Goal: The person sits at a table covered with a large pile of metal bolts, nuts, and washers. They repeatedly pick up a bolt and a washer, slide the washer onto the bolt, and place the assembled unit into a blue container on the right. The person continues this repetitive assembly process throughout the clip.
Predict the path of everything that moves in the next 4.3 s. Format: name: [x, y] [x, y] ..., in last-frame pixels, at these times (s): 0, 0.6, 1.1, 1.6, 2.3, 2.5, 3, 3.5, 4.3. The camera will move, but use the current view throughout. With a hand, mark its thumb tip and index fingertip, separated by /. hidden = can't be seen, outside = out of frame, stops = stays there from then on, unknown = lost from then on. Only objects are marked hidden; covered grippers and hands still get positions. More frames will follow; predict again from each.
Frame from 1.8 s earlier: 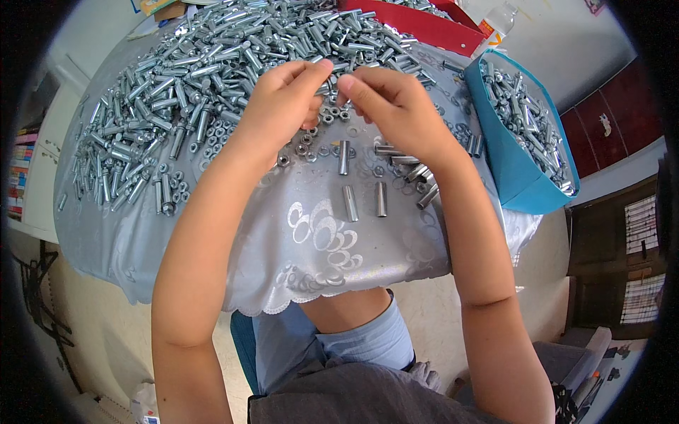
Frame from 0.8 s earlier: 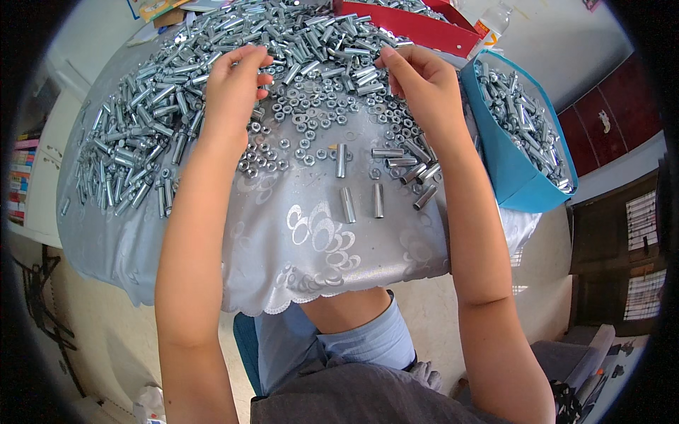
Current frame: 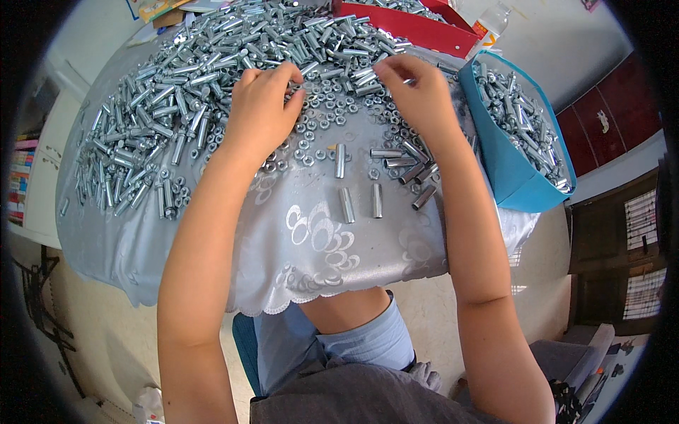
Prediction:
silver bolt with sleeve: hidden [304, 77] [306, 78] [302, 80] [304, 81] [306, 82] [305, 82] [334, 79] [326, 70]
left hand: [301, 93]/[295, 79] [308, 85]/[302, 70] [302, 86]/[304, 74] [304, 87]/[303, 74] [305, 88]/[304, 75] [306, 88]/[305, 76] [311, 88]/[306, 75] [328, 99]/[320, 82] [344, 74]/[327, 63]
right hand: [379, 69]/[381, 70] [360, 95]/[356, 82] [364, 94]/[365, 89] [361, 98]/[358, 86] [356, 87]/[356, 84] [362, 82]/[361, 77] [352, 100]/[353, 96] [360, 62]/[355, 66] [352, 69]/[340, 81]

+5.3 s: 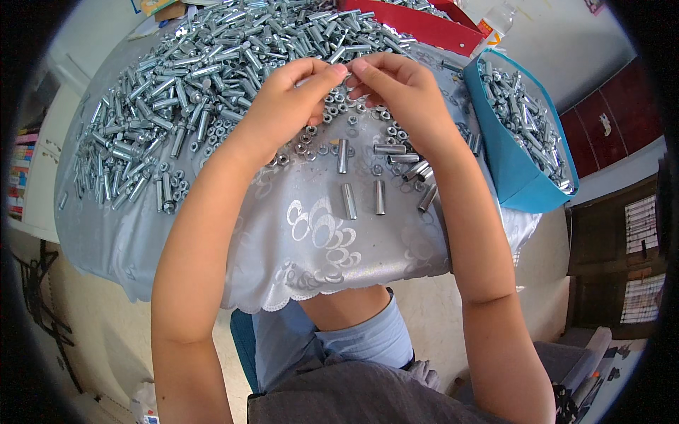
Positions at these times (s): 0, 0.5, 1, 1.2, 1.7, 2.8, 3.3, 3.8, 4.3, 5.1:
silver bolt with sleeve: [342, 72] [312, 69] [321, 69] [334, 68] [338, 72] [285, 55] [285, 53] [266, 48] [275, 51] [291, 56]
flat metal washer: hidden hidden [349, 110] [348, 76] [345, 74] [292, 49] hidden hidden hidden hidden
left hand: [343, 69]/[338, 85] [315, 56]/[307, 76] [323, 58]/[309, 81] [329, 66]/[318, 84] [336, 69]/[328, 85] [290, 39]/[293, 61] [288, 38]/[293, 59] [268, 34]/[274, 53] [278, 35]/[283, 56] [294, 43]/[297, 63]
right hand: [356, 69]/[349, 72] [360, 130]/[353, 119] [353, 114]/[353, 108] [354, 77]/[351, 74] [352, 75]/[350, 71] [324, 111]/[313, 97] [314, 107]/[301, 95] [333, 110]/[323, 99] [376, 93]/[370, 81] [360, 99]/[356, 93]

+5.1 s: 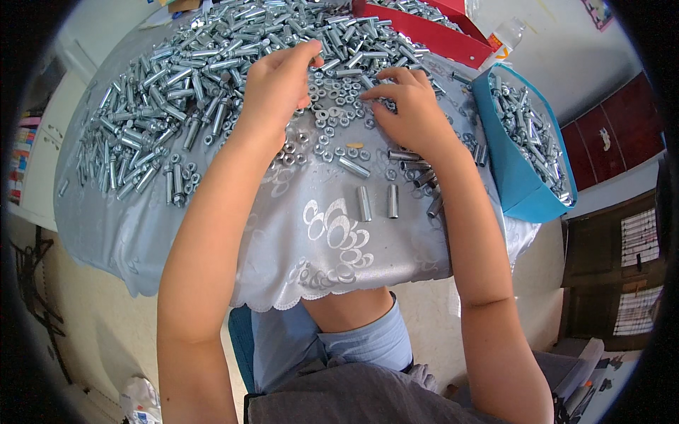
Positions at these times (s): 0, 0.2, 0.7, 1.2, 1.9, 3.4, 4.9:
silver bolt with sleeve: [314, 58] [310, 60] [316, 62] [327, 71] [342, 85] hidden [340, 85]
right hand: [375, 105]/[370, 100] [372, 104]/[366, 98] [386, 109]/[383, 101] [376, 111]/[372, 102] [365, 83]/[361, 85] [359, 89]/[359, 82] [370, 105]/[378, 98]

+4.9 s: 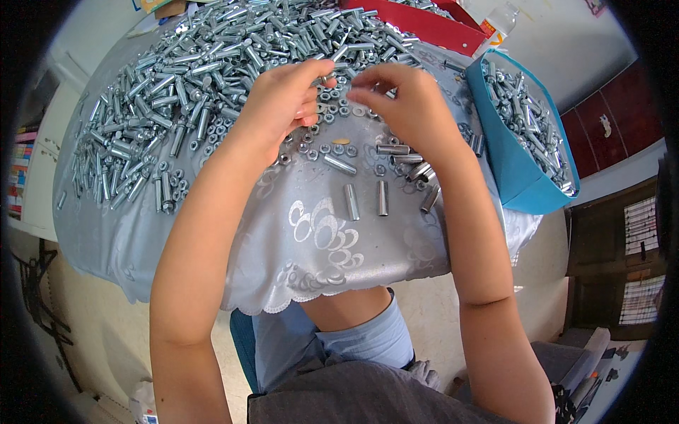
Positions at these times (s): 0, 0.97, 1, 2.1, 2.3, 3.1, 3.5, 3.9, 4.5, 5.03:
silver bolt with sleeve: [321, 79] [323, 83] [322, 83] [320, 78] [322, 81] [326, 87] [330, 113] hidden hidden hidden
flat metal washer: hidden [328, 80] [327, 80] hidden hidden hidden [342, 113] hidden hidden hidden
silver metal sleeve: hidden hidden hidden hidden hidden hidden [397, 102] [397, 102] [355, 86] [348, 95]
left hand: [331, 64]/[329, 84] [324, 60]/[322, 88] [323, 59]/[322, 88] [317, 55]/[311, 100] [325, 57]/[307, 94] [324, 64]/[322, 101] [338, 92]/[314, 119] [271, 20]/[255, 19] [251, 73]/[257, 31] [269, 70]/[276, 58]
right hand: [356, 98]/[364, 90] [342, 85]/[336, 69] [341, 85]/[335, 69] [342, 91]/[348, 72] [338, 104]/[342, 78] [333, 113]/[337, 75] [398, 43]/[393, 39] [390, 50]/[389, 47] [363, 105]/[360, 97] [355, 110]/[361, 100]

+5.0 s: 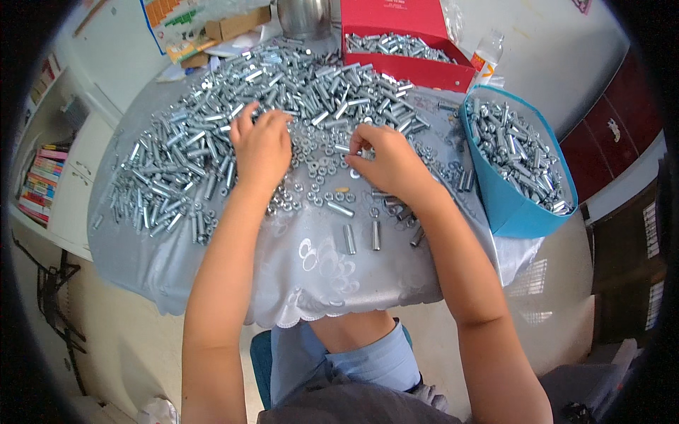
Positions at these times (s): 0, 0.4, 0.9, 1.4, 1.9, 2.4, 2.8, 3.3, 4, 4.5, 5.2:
silver metal sleeve: hidden hidden hidden hidden hidden [295, 134] [302, 189] stops
silver metal sleeve: [345, 149] [346, 143] [349, 144] [347, 145] [346, 144] [346, 138] [342, 142] [341, 134] [345, 125] [339, 132] [334, 131]
silver threaded bolt: hidden hidden hidden hidden hidden [298, 118] [296, 123] [315, 129] [322, 129] [316, 124] [328, 132]
left hand: [283, 128]/[287, 118] [279, 120]/[283, 113] [287, 115]/[286, 95] [285, 111]/[287, 96] [304, 141]/[308, 118] [301, 139]/[299, 101] [303, 128]/[294, 100] [302, 118]/[298, 110] [305, 120]/[304, 113] [298, 114]/[297, 108] [325, 128]/[334, 132]
right hand: [353, 161]/[358, 152] [354, 154]/[358, 146] [355, 155]/[360, 147] [354, 156]/[360, 149] [354, 155]/[359, 145] [350, 150]/[356, 131] [349, 152]/[348, 130] [347, 144]/[347, 133] [351, 127]/[354, 117] [341, 139]/[345, 129] [354, 122]/[349, 126]

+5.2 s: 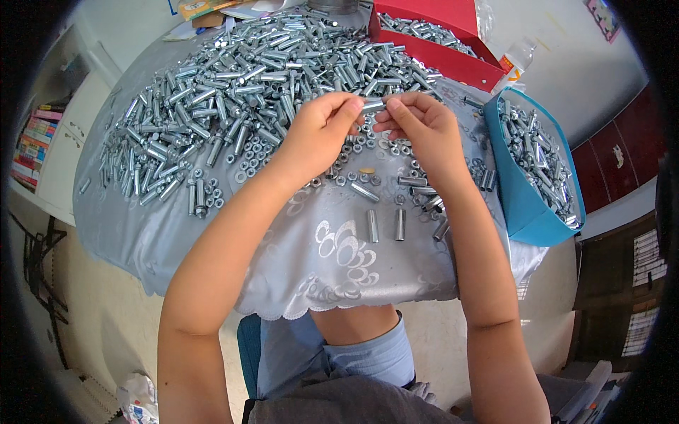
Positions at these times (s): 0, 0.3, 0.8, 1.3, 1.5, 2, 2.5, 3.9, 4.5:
silver metal sleeve: [372, 105] [364, 108] [363, 110] [362, 111] [366, 113] [377, 119] [363, 110] [364, 118] [366, 121]
silver threaded bolt: [361, 106] [377, 107] [375, 109] [374, 112] [378, 112] [387, 119] [374, 107] [376, 116] [385, 120]
flat metal washer: hidden hidden hidden [381, 112] [386, 112] [396, 118] [379, 107] [378, 116] [382, 120]
left hand: [359, 101]/[365, 107] [372, 105]/[367, 126] [336, 85]/[337, 103] [367, 105]/[359, 135] [371, 109]/[364, 137] [375, 108]/[359, 146] [363, 93]/[339, 129] [365, 100]/[341, 132] [367, 98]/[336, 132]
right hand: [392, 100]/[383, 103] [389, 105]/[383, 113] [388, 157]/[387, 142] [388, 111]/[387, 110] [394, 111]/[388, 111] [402, 113]/[392, 113] [387, 110]/[384, 107] [396, 113]/[393, 121] [401, 112]/[395, 128]

